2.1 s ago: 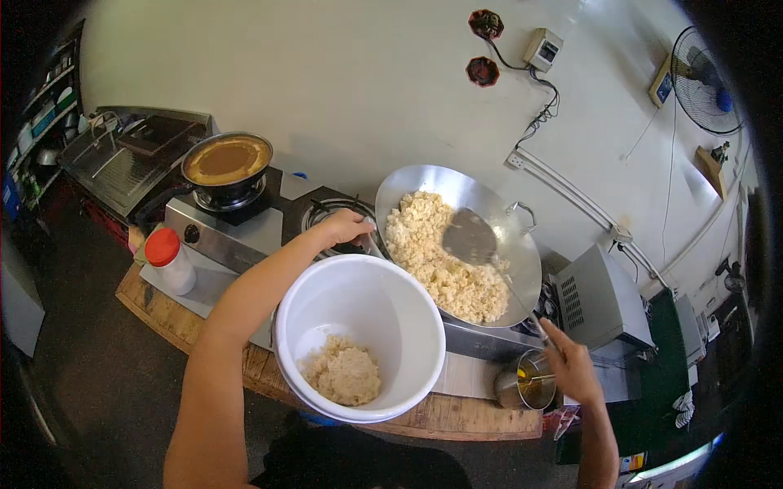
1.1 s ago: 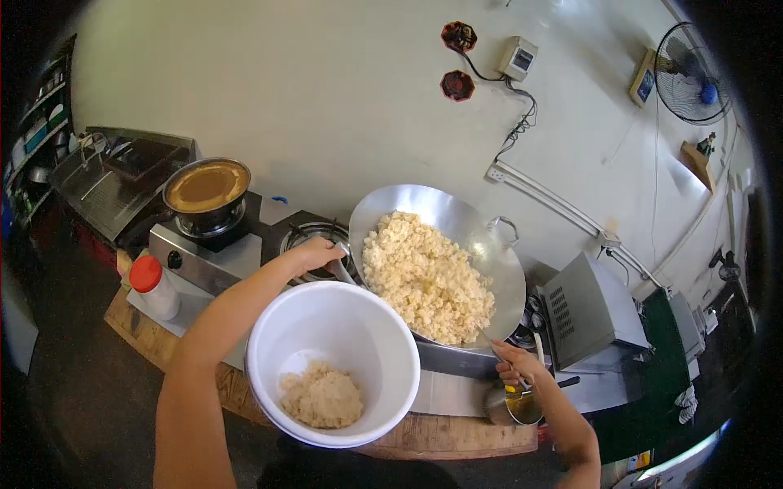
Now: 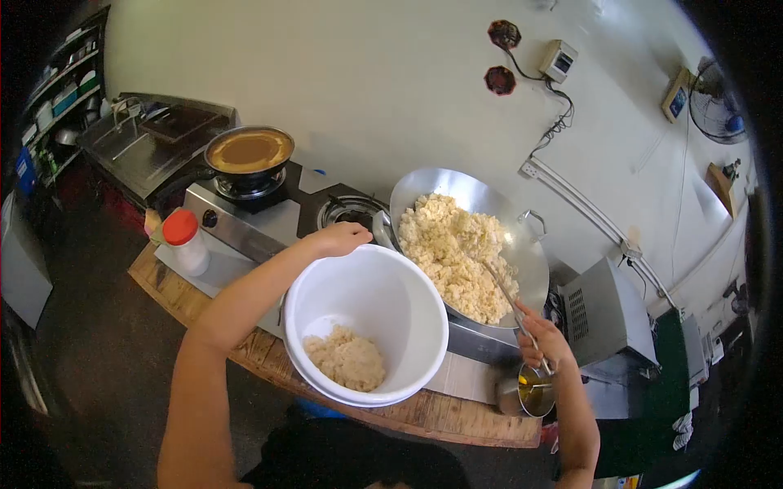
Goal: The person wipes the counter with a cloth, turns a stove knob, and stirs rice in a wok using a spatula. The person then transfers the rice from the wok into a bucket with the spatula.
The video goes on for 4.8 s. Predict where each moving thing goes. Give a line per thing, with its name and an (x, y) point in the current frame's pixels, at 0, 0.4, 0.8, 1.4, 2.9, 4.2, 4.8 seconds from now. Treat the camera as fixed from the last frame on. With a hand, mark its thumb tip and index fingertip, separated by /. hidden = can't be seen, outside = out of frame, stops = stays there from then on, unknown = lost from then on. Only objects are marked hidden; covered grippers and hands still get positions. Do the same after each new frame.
long-handled metal spatula: (497, 279) (459, 320) (494, 274) (483, 254) (509, 267) (480, 272) (447, 251)
left hand: (370, 235)/(367, 237) (369, 238)/(370, 242) (373, 234)/(364, 235) (397, 231)/(389, 232) (368, 250)/(367, 253) (391, 231)/(379, 235) (393, 227)/(381, 236)
right hand: (529, 318)/(519, 306) (506, 391)/(501, 361) (526, 357)/(530, 325) (496, 260)/(501, 265) (538, 298)/(529, 288) (506, 286)/(496, 286) (456, 261)/(451, 257)

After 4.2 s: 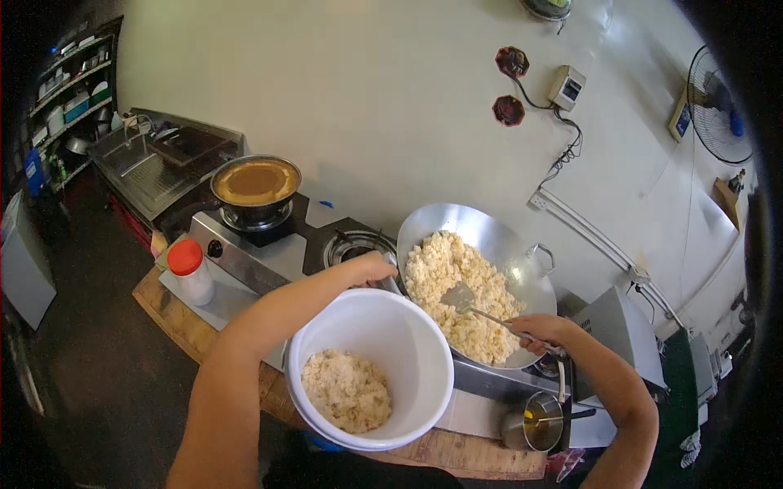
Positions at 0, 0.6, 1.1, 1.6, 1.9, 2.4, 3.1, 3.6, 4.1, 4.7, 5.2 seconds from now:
long-handled metal spatula: (487, 315) (454, 291) (469, 295) (480, 322) (459, 361) (497, 333) (442, 299) (485, 316) (440, 384) (533, 341) (508, 348)
right hand: (514, 330)/(503, 329) (463, 302)/(458, 297) (497, 321)/(487, 312) (519, 401)/(522, 369) (518, 426)/(513, 396) (531, 339)/(522, 342) (460, 313)/(449, 309) (511, 346)/(502, 337) (501, 442)/(492, 415) (576, 365)/(570, 357) (540, 360)/(531, 357)

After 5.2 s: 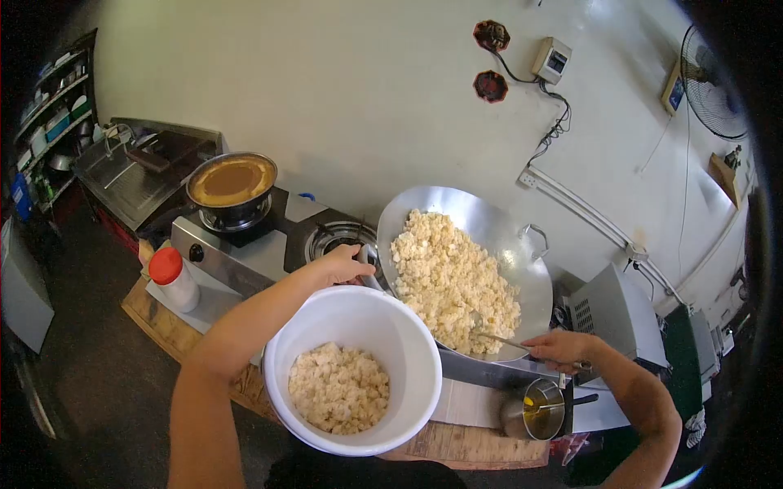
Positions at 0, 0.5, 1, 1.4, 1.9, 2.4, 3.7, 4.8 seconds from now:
long-handled metal spatula: (500, 340) (483, 343) (478, 356) (499, 320) (428, 382) (557, 329) (499, 340) (474, 323)
right hand: (535, 352)/(526, 348) (515, 352)/(501, 352) (493, 362)/(483, 352) (522, 359)/(515, 343) (494, 453)/(486, 422) (586, 347)/(580, 339) (515, 359)/(509, 347) (532, 403)/(528, 374)

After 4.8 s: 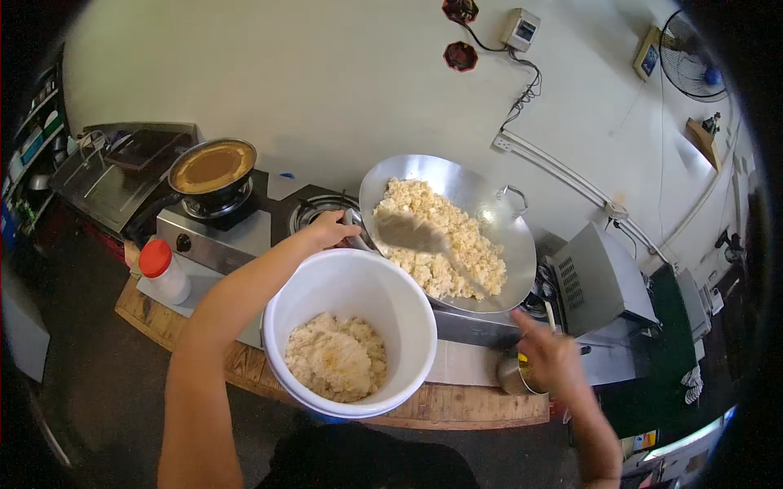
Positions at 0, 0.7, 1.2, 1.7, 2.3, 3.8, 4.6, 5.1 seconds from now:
long-handled metal spatula: (461, 270) (524, 295) (514, 301) (504, 275) (488, 268) (492, 275) (428, 340) (533, 271)
right hand: (526, 344)/(519, 315) (533, 296)/(532, 303) (524, 313)/(518, 305) (533, 315)/(526, 294) (539, 330)/(533, 304) (509, 284)/(503, 280) (497, 380)/(481, 354) (565, 279)/(559, 270)

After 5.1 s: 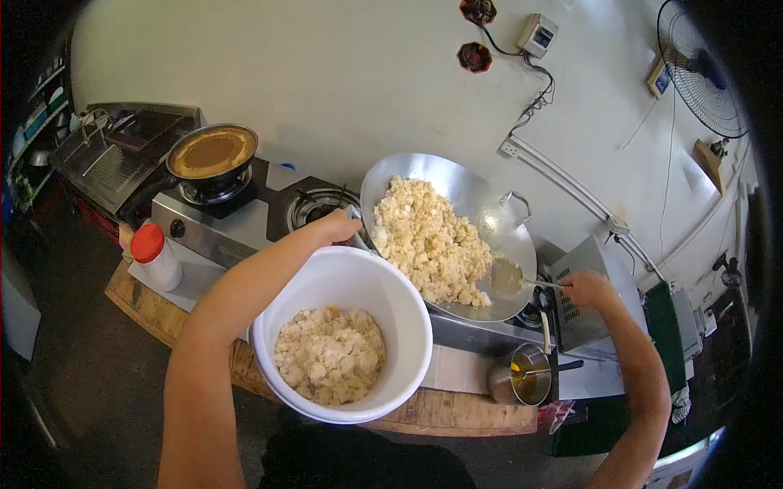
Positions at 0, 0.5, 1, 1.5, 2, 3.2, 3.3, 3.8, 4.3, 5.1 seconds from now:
long-handled metal spatula: (535, 282) (471, 303) (486, 307) (478, 300) (440, 290) (492, 296) (492, 296) (492, 296) (492, 296) (499, 279)
left hand: (362, 227)/(352, 228) (360, 229)/(346, 232) (363, 221)/(343, 234) (343, 212)/(335, 227) (352, 212)/(344, 232) (350, 369)/(332, 312) (319, 370)/(303, 313) (398, 438)/(354, 390) (432, 454)/(404, 423) (359, 229)/(339, 230)
right hand: (567, 293)/(561, 283) (490, 314)/(483, 312) (500, 326)/(494, 314) (519, 364)/(516, 334) (516, 362)/(510, 331) (461, 393)/(462, 388) (447, 380)/(448, 373) (388, 355)/(388, 344) (468, 341)/(469, 330) (545, 296)/(532, 286)

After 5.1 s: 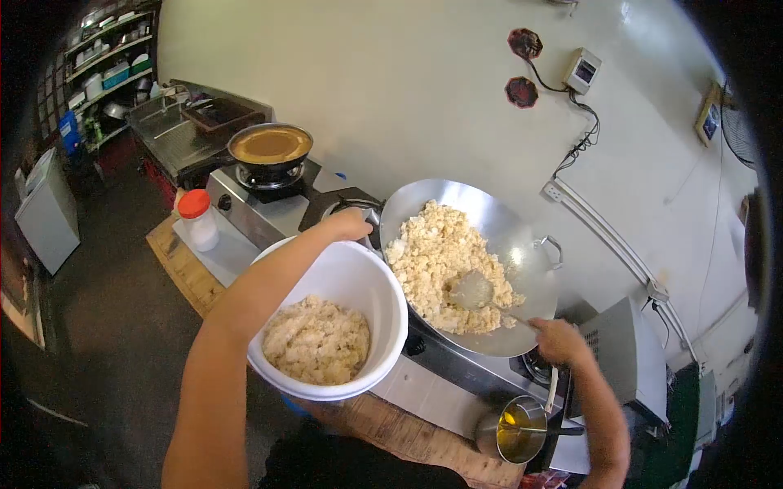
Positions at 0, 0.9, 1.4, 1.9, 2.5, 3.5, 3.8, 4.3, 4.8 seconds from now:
long-handled metal spatula: (503, 312) (447, 294) (475, 288) (403, 298) (535, 334) (492, 299) (493, 291) (493, 291) (371, 304)
left hand: (370, 230)/(354, 229) (370, 228)/(359, 229) (347, 188)/(343, 198) (326, 191)/(321, 204) (366, 227)/(357, 230) (365, 217)/(354, 222) (333, 214)/(322, 228) (324, 215)/(315, 223) (321, 207)/(322, 220)
right hand: (545, 338)/(535, 325) (468, 310)/(463, 302) (502, 313)/(498, 302) (474, 332)/(447, 306) (562, 343)/(559, 340) (509, 315)/(505, 305) (520, 316)/(514, 306) (525, 320)/(517, 305) (456, 347)/(415, 321)

